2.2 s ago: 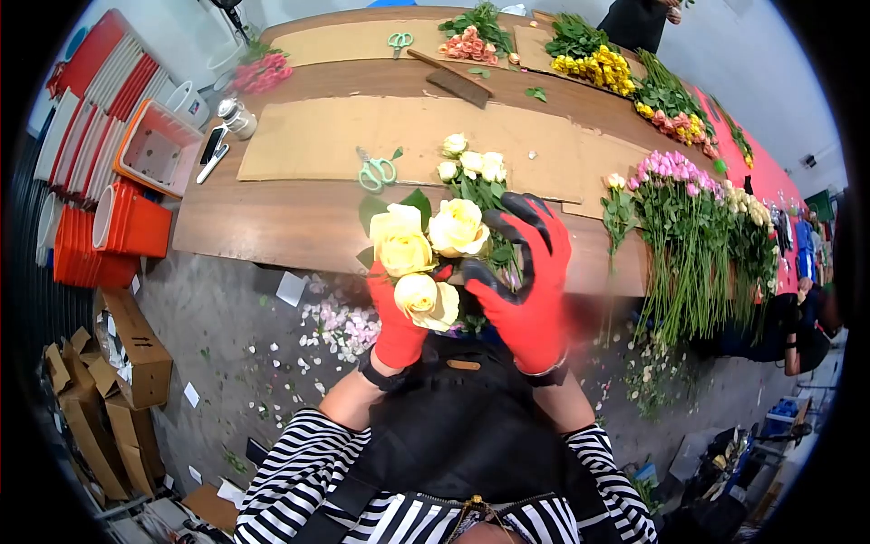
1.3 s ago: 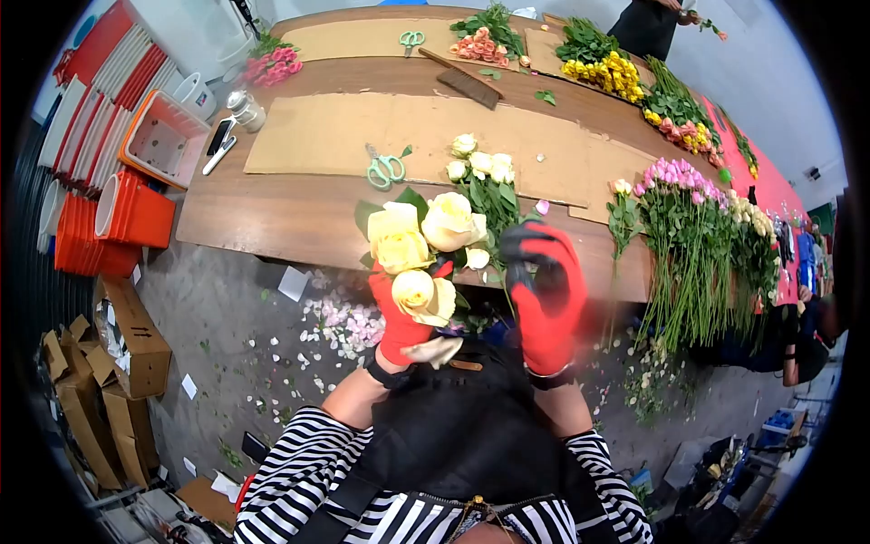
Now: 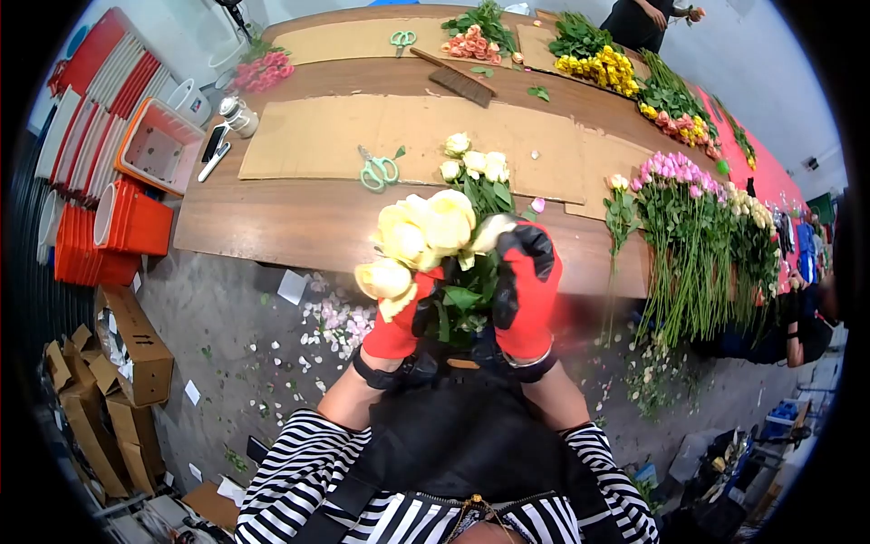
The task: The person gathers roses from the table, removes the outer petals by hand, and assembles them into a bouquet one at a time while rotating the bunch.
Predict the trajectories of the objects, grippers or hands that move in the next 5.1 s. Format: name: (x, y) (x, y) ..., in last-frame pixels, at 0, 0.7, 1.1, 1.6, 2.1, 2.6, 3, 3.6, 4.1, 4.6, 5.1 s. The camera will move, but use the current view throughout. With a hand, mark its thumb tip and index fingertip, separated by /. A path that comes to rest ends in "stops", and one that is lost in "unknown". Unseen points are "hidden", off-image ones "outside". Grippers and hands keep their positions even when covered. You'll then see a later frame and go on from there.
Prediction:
bunch of cream roses: (424, 256) (429, 264) (406, 250) (412, 223) (555, 179) (570, 192) (562, 183) stops
bunch of pale yellow roses: (484, 190) (484, 190) (484, 190) (484, 190) (484, 190) (484, 190) (484, 190) (486, 231) (506, 258) (494, 248) (494, 258)
left hand: (430, 281)/(436, 267) (433, 272)/(436, 243) (381, 242)/(397, 225) (364, 194)/(381, 178) (428, 213)/(449, 203) (408, 248)/(424, 240) (424, 245)/(436, 235) (468, 224)/(477, 207) (501, 276)/(491, 248) (486, 269)/(481, 243) (483, 277)/(471, 252)
right hand: (498, 246)/(505, 231) (484, 244)/(472, 232) (523, 277)/(501, 265) (490, 355)/(495, 291) (571, 297)/(575, 273) (561, 275)/(578, 262) (538, 276)/(547, 264) (517, 332)/(516, 316) (527, 286)/(556, 245) (573, 291)/(551, 270) (526, 269)/(536, 248)

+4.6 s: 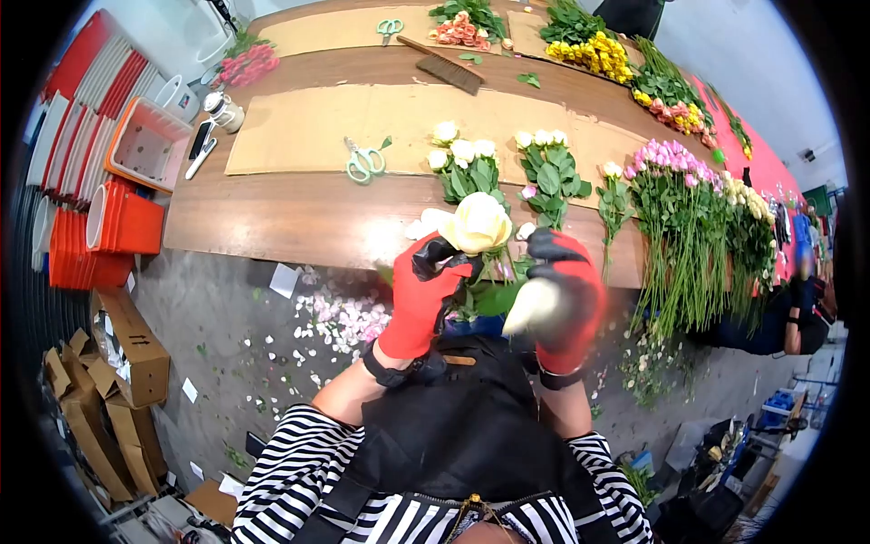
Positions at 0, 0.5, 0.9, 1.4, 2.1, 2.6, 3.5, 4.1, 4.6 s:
bunch of pale yellow roses: (480, 242) (480, 252) (470, 253) (464, 249) (473, 246) (455, 238) (457, 230) (455, 233) (439, 231)
left hand: (469, 266)/(464, 238) (466, 273)/(454, 247) (459, 269)/(441, 244) (463, 263)/(450, 240) (468, 270)/(447, 233) (444, 255)/(436, 228) (461, 255)/(437, 233) (453, 257)/(428, 235) (448, 251)/(428, 237)
right hand: (560, 292)/(536, 268) (511, 266)/(521, 243) (511, 278)/(525, 238) (490, 279)/(509, 257) (488, 264)/(510, 236) (517, 261)/(517, 241) (467, 265)/(483, 247) (462, 268)/(492, 229) (491, 324)/(487, 289)

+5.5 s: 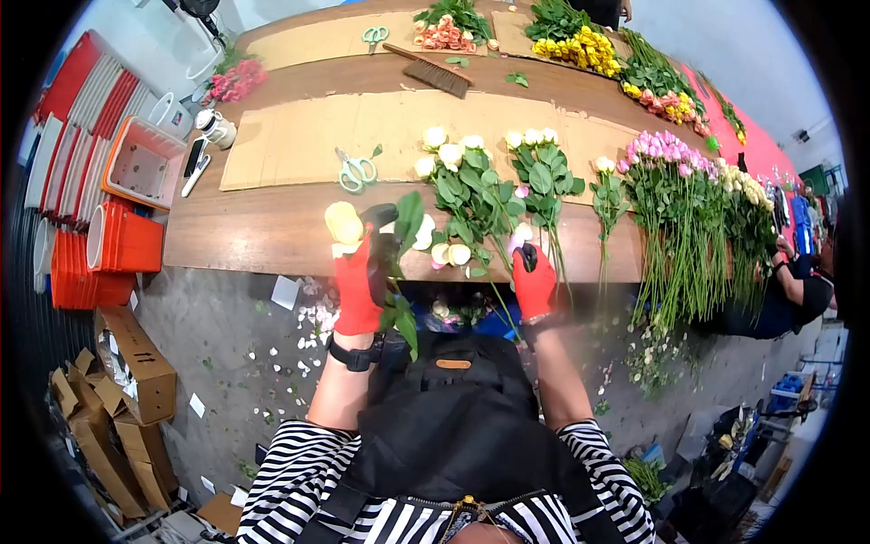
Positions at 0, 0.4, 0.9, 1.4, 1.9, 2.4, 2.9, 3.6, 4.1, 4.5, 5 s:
bunch of pale yellow roses: (378, 258) (400, 206) (429, 230) (452, 263) (413, 242) (417, 261) (412, 244) (426, 260) stops
left hand: (372, 239)/(372, 223) (397, 217)/(394, 185) (412, 249)/(416, 238) (448, 290)/(440, 274) (426, 277)/(406, 244) (421, 272)/(393, 243) (418, 272)/(415, 254) (427, 283)/(427, 263) (415, 270)/(414, 255) (429, 279)/(412, 249) (430, 280)/(412, 253)
right hand: (518, 255)/(523, 250) (509, 308)/(510, 296) (495, 304)/(512, 261) (506, 272)/(513, 247) (516, 276)/(531, 230) (439, 278)/(472, 235) (479, 321)/(483, 285) (474, 276)/(486, 245) (513, 315)/(507, 265) (463, 267)/(480, 235) (532, 288)/(503, 270)

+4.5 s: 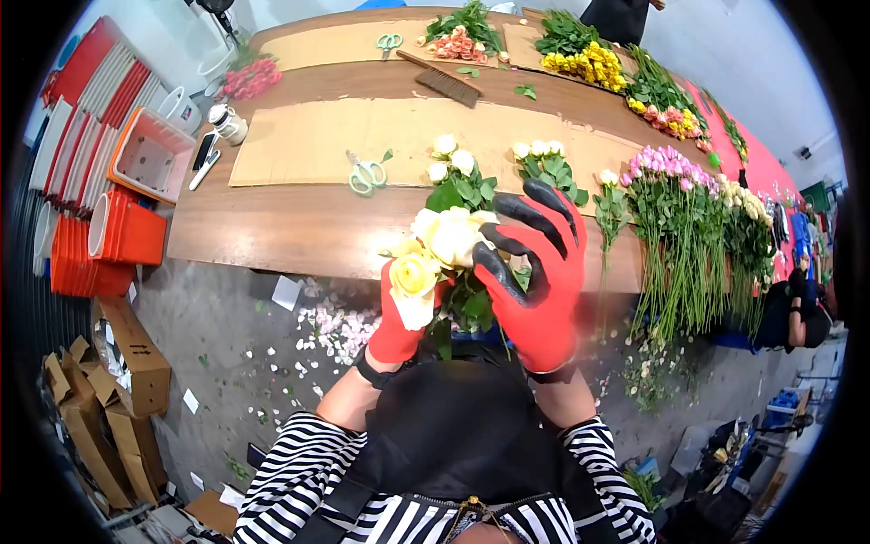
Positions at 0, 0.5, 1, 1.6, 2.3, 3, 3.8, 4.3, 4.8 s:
bunch of pale yellow roses: (442, 258) (438, 256) (448, 265) (428, 261) (437, 275) (332, 237) (579, 190) (557, 188) (549, 182)
left hand: (441, 276)/(425, 247) (441, 277)/(425, 251) (453, 287)/(438, 268) (425, 265)/(427, 236) (423, 268)/(432, 235) (300, 208)/(313, 186) (401, 223)/(422, 218) (399, 246)/(417, 242) (396, 251)/(412, 243)
right hand: (479, 260)/(497, 228) (545, 277)/(518, 261) (473, 264)/(497, 241) (519, 289)/(526, 249) (487, 276)/(482, 247) (477, 329)/(486, 271) (582, 304)/(590, 288) (555, 276)/(571, 262) (516, 271)/(525, 259)

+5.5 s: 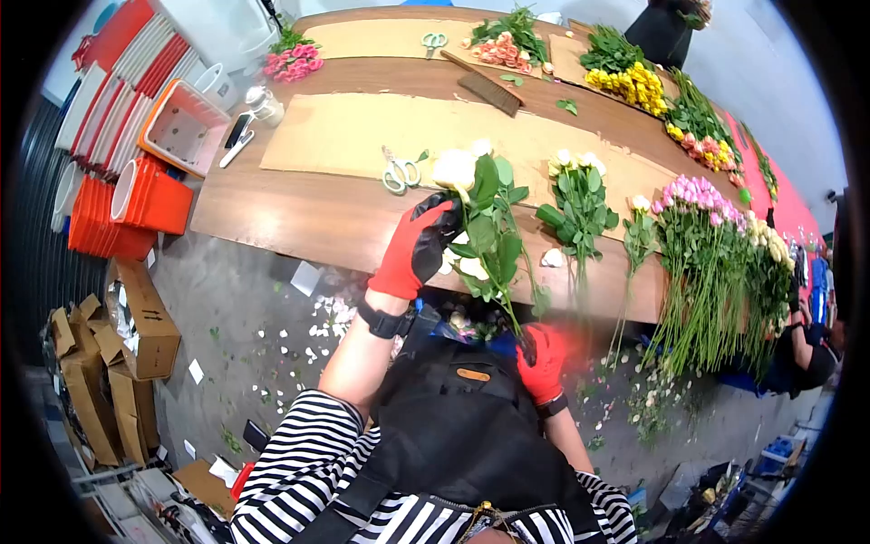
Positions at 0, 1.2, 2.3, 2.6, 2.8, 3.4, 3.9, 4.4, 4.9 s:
single cream rose: (483, 224) (507, 271) (492, 270) (493, 265) (475, 240) (483, 261) (468, 259) (481, 270) (449, 245)
left hand: (447, 227)/(458, 206) (479, 294)/(488, 269) (463, 285)/(474, 264) (471, 279)/(475, 277) (455, 266)/(466, 245) (472, 294)/(456, 258) (448, 290)/(450, 256) (455, 301)/(447, 265) (438, 276)/(421, 250)
right hand: (520, 347)/(529, 328) (524, 293)/(533, 272) (519, 286)/(525, 265) (513, 291)/(525, 269) (489, 326)/(502, 299) (504, 293)/(523, 257) (553, 290)/(536, 267) (506, 288)/(511, 260) (504, 300)/(508, 263)

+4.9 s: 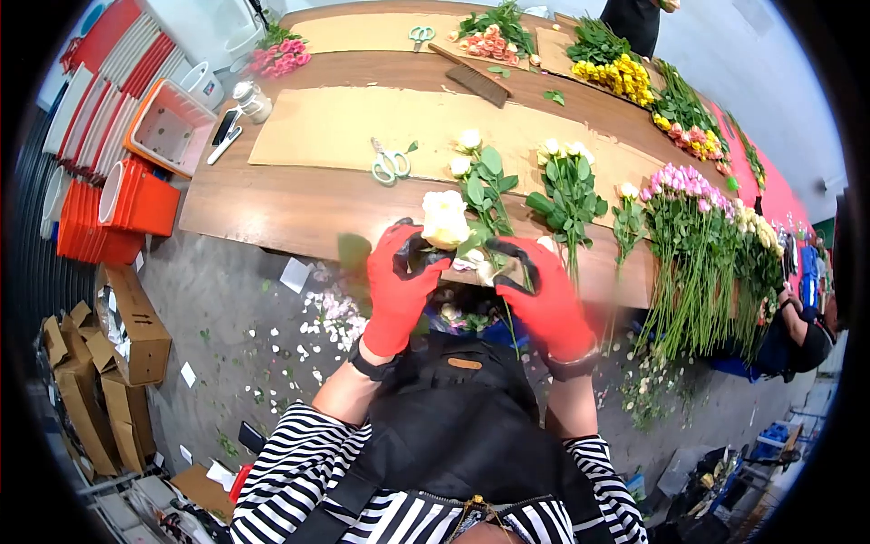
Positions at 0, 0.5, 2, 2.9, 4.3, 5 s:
single cream rose: (443, 231) (466, 238) (454, 244) (461, 226) (474, 247) (472, 265)
left hand: (435, 260)/(418, 234) (459, 262)/(443, 239) (446, 262)/(451, 235) (458, 249)/(434, 225) (469, 275)/(462, 241) (452, 287)/(460, 236)
right hand: (502, 282)/(505, 245) (482, 261)/(506, 238) (514, 254)/(522, 233) (505, 259)/(530, 228) (507, 271)/(521, 252) (536, 276)/(533, 239)

